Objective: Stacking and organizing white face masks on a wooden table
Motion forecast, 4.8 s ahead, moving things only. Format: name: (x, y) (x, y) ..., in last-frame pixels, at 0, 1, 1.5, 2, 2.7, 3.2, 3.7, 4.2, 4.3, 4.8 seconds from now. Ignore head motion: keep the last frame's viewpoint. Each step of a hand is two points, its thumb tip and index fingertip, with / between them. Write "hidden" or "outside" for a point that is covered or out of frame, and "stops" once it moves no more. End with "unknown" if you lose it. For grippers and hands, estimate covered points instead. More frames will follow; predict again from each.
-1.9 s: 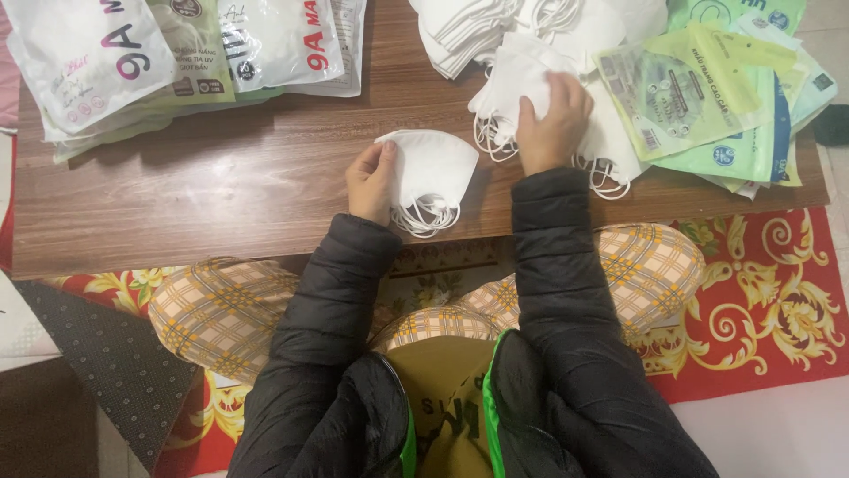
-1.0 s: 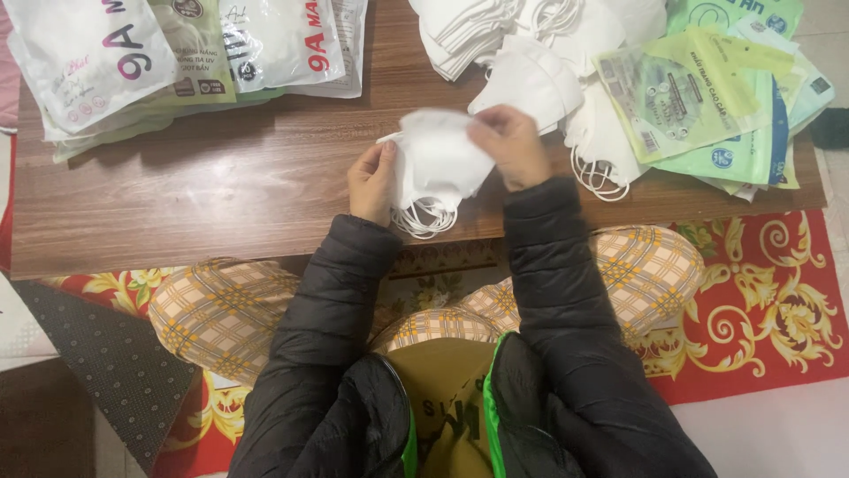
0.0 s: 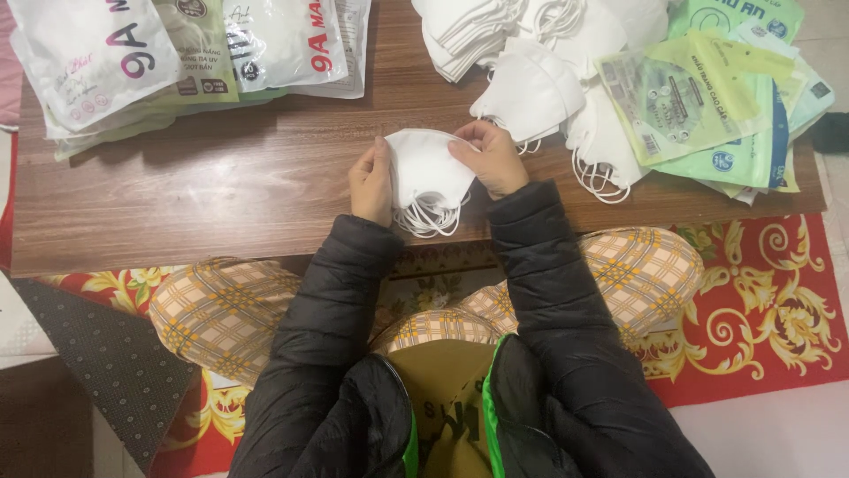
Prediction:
white face mask: (523, 96) (498, 98) (432, 157) (434, 160) hidden hidden hidden hidden hidden hidden
white face mask: hidden hidden (523, 85) (523, 85) (501, 99) (435, 163) (438, 164) (438, 162) (439, 163) hidden
white face mask: hidden hidden hidden hidden hidden (530, 81) (530, 81) (532, 77) (534, 78) (452, 133)
left hand: (378, 140)/(393, 141) (394, 148)/(399, 144) (388, 139)/(396, 142) (397, 143)/(399, 142) (399, 145)/(400, 142) (393, 143)/(400, 143) (399, 151)/(403, 146) (398, 150)/(403, 145) (400, 150)/(404, 145) (390, 138)/(390, 129)
right hand: (448, 141)/(455, 135) (532, 96)/(538, 86) (458, 135)/(467, 128) (495, 114)/(503, 110) (531, 89)/(540, 84) (453, 137)/(461, 130) (530, 102)/(547, 85) (527, 105)/(582, 58) (537, 99)/(577, 59) (480, 113)/(492, 100)

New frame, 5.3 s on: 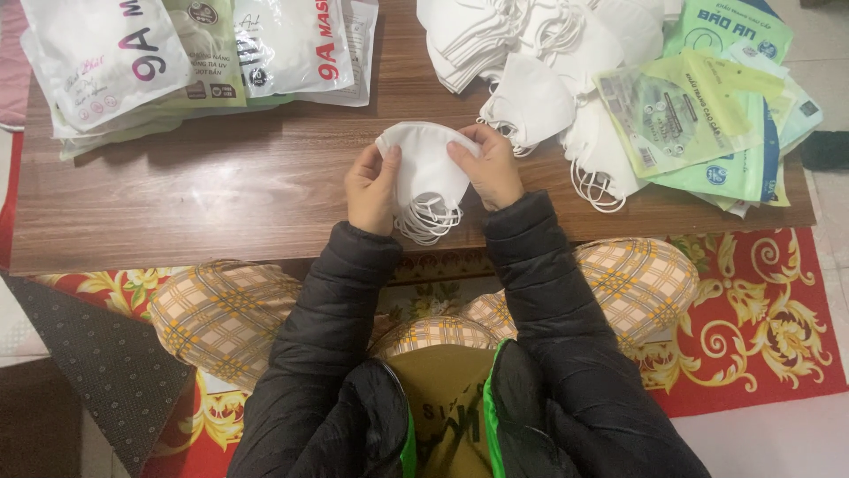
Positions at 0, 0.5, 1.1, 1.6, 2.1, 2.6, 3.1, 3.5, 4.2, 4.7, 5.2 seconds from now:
white face mask: (532, 98) (529, 91) (488, 116) (431, 165) (435, 166) (441, 165) (437, 168) hidden hidden hidden hidden
white face mask: hidden hidden hidden (526, 91) (526, 91) (530, 89) (499, 101) (439, 162) (440, 166) (441, 166) hidden
white face mask: hidden hidden hidden hidden hidden hidden hidden (529, 93) (529, 93) (522, 96) (459, 151)
left hand: (395, 147)/(393, 138) (397, 149)/(394, 140) (396, 153)/(396, 146) (393, 151)/(396, 142) (405, 157)/(398, 141) (407, 163)/(404, 144) (404, 157)/(397, 141) (399, 154)/(398, 143) (408, 157)/(402, 144) stops
right hand: (447, 142)/(454, 136) (527, 118)/(566, 85) (510, 107)/(521, 100) (453, 149)/(460, 142) (523, 112)/(538, 97) (525, 119)/(572, 73) (527, 97)/(537, 91) (459, 144)/(467, 135) (523, 111)/(551, 87) (532, 106)/(554, 81) (480, 131)/(491, 121)

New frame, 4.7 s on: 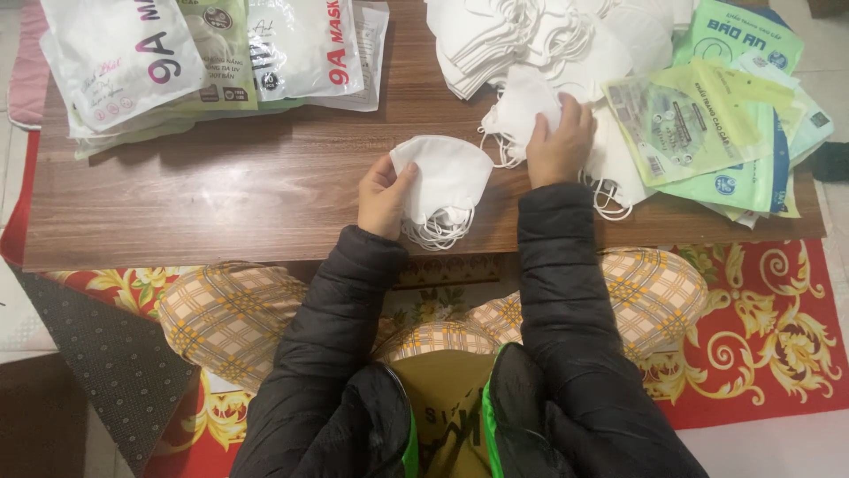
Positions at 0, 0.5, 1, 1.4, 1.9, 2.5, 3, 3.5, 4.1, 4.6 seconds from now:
stack of white face masks: (443, 179) (435, 187) (439, 181) (444, 179) (443, 179) (440, 179) (430, 170) (396, 161) (424, 167) (423, 168)
white face mask: (527, 105) (464, 158) (442, 172) (446, 171) (446, 173) hidden hidden hidden hidden hidden
white face mask: hidden (527, 105) (527, 105) (525, 106) (514, 114) (446, 162) (430, 157) hidden hidden hidden
small bunch of white face masks: hidden hidden hidden hidden hidden hidden hidden (418, 155) (518, 105) (524, 106)
left hand: (413, 164)/(406, 150) (411, 161)/(406, 150) (412, 160)/(408, 149) (414, 162)/(408, 149) (413, 163)/(408, 150) (411, 159)/(407, 148) (397, 155)/(391, 141) (356, 148)/(340, 122) (395, 159)/(389, 145) (401, 163)/(396, 144)
right hand: (537, 114)/(559, 91) (485, 139)/(496, 129) (458, 156)/(466, 147) (529, 127)/(566, 97) (535, 114)/(546, 107) (477, 140)/(486, 133) (483, 126)/(486, 126) (427, 192)/(446, 147) (526, 113)/(547, 89) (535, 99)/(549, 85)

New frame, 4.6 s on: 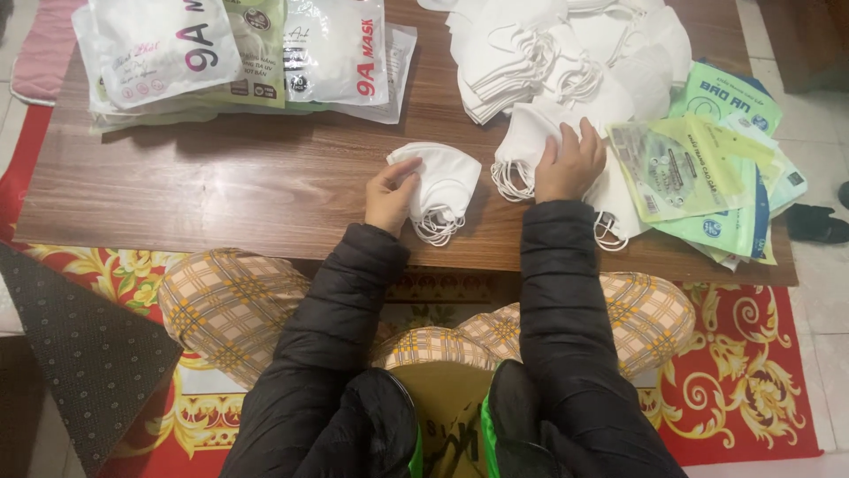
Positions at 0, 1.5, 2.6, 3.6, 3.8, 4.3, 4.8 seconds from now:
white face mask: (532, 138) (533, 139) (450, 184) stops
right hand: (547, 134)/(561, 123) (534, 157)/(571, 125) (471, 165)/(481, 159) (531, 161)/(568, 134) (530, 163)/(568, 133) (530, 164)/(564, 130) (548, 136)/(556, 132)

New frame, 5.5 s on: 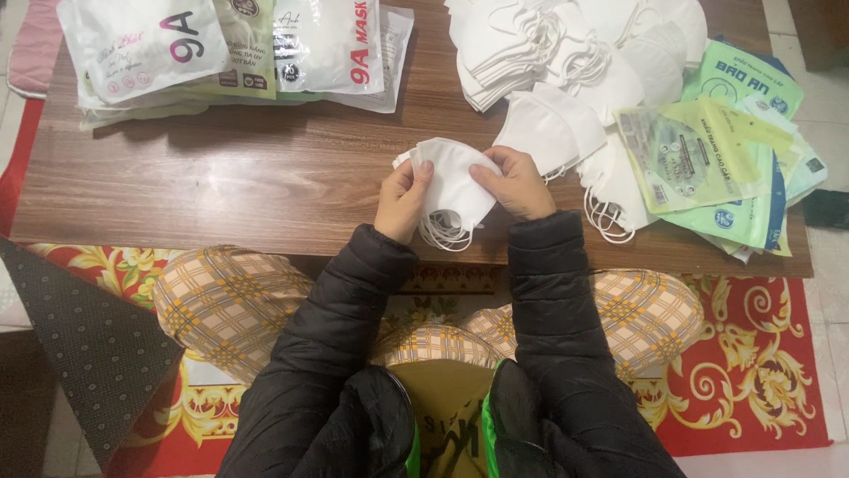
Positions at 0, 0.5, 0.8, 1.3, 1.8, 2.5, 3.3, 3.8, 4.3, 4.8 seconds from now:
white face mask: (537, 129) (537, 129) (537, 129) (531, 129) (479, 171) (457, 187) (457, 189) (457, 189) hidden hidden
white face mask: hidden hidden hidden hidden (535, 124) (535, 124) (530, 132) (529, 133) (484, 174) (457, 187)
left hand: (425, 163)/(434, 160) (419, 164)/(422, 154) (420, 167)/(417, 150) (431, 179)/(430, 145) (421, 160)/(429, 150) (419, 161)/(424, 156) (422, 164)/(427, 160) stops
right hand: (471, 166)/(476, 167) (538, 140)/(561, 122) (534, 153)/(571, 125) (536, 147)/(556, 130) (507, 146)/(516, 139) (539, 144)/(566, 122) (555, 132)/(559, 121) (556, 135)/(561, 129) (512, 152)/(518, 142) (486, 165)/(490, 158)

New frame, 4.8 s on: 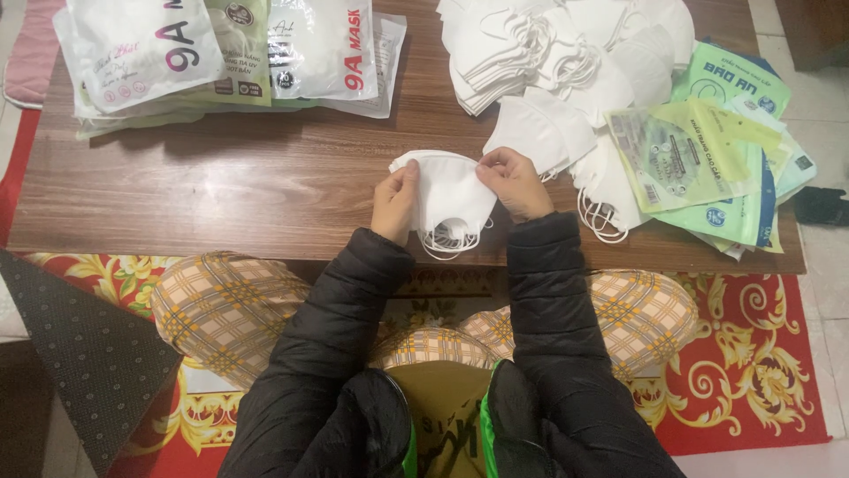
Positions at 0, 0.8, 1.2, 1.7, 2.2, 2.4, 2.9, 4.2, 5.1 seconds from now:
white face mask: (528, 131) (521, 134) (502, 145) (454, 192) (455, 193) (455, 192) (454, 193) hidden hidden
white face mask: hidden hidden hidden (528, 130) (528, 130) (524, 132) (523, 129) (456, 189) (454, 190)
left hand: (411, 165)/(423, 169) (423, 168)/(425, 166) (420, 167)/(423, 166) (410, 165)/(421, 168) (421, 167)/(426, 168) stops
right hand: (479, 167)/(483, 161) (530, 148)/(554, 125) (522, 134)/(532, 128) (472, 175)/(479, 169) (494, 155)/(502, 147) (526, 157)/(560, 127) (566, 129)/(572, 123) (530, 164)/(527, 152) (538, 135)/(563, 122)

